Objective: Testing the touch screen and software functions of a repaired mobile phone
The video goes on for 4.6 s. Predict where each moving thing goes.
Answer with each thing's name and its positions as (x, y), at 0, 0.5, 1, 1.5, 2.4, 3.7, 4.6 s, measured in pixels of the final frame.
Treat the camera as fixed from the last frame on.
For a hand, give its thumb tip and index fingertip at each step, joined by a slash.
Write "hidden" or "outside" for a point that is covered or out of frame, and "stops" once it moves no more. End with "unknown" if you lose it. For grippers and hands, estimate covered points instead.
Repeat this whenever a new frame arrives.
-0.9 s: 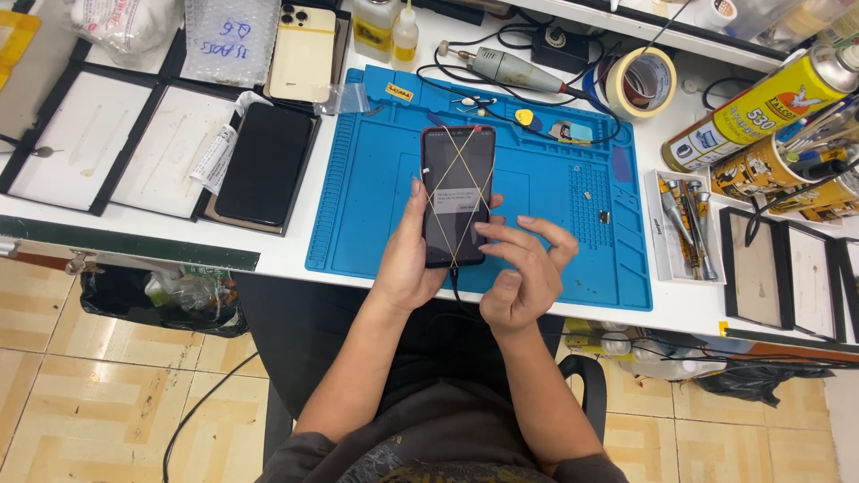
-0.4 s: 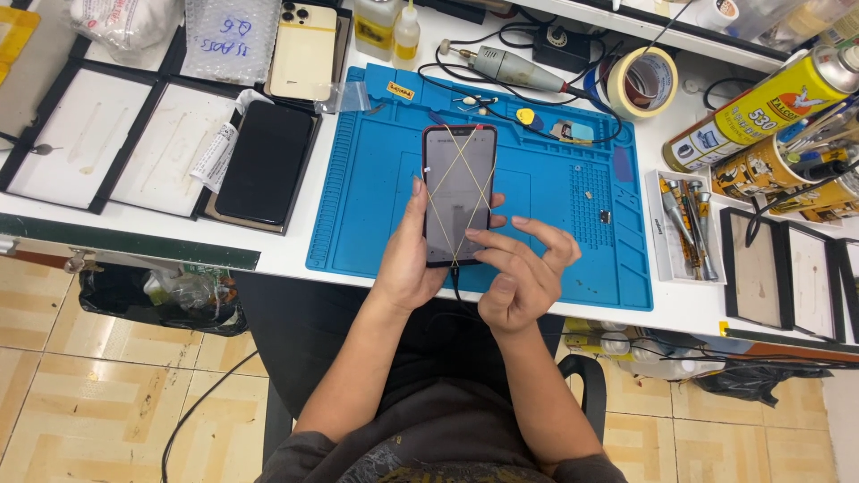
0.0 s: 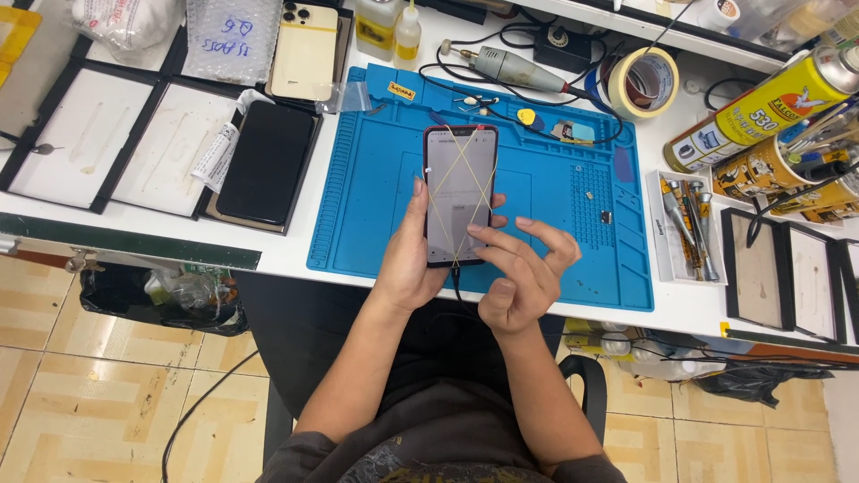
right hand: (505, 282)/(472, 255) (486, 280)/(463, 244) (508, 284)/(470, 254) (476, 282)/(457, 257) (488, 227)/(504, 200) (444, 246)/(482, 199) (483, 246)/(488, 228)

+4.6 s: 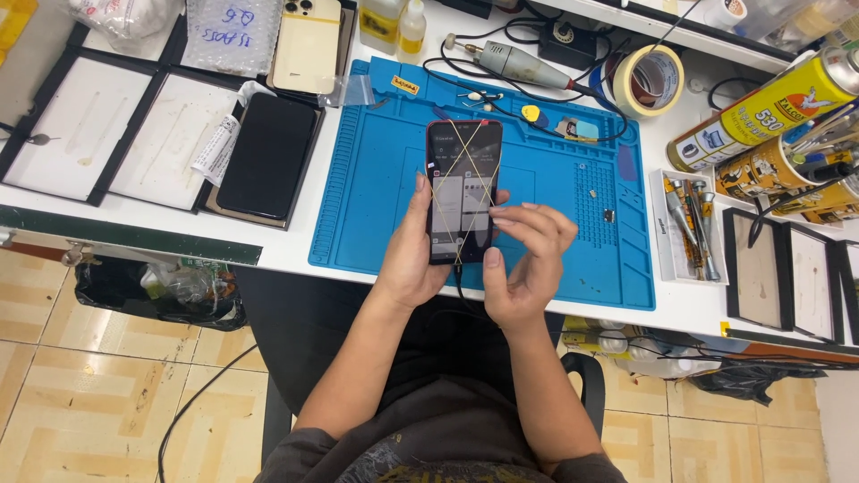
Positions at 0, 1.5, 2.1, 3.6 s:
right hand: (489, 244)/(495, 225) (457, 260)/(469, 243) (487, 248)/(500, 236) (472, 252)/(486, 232)

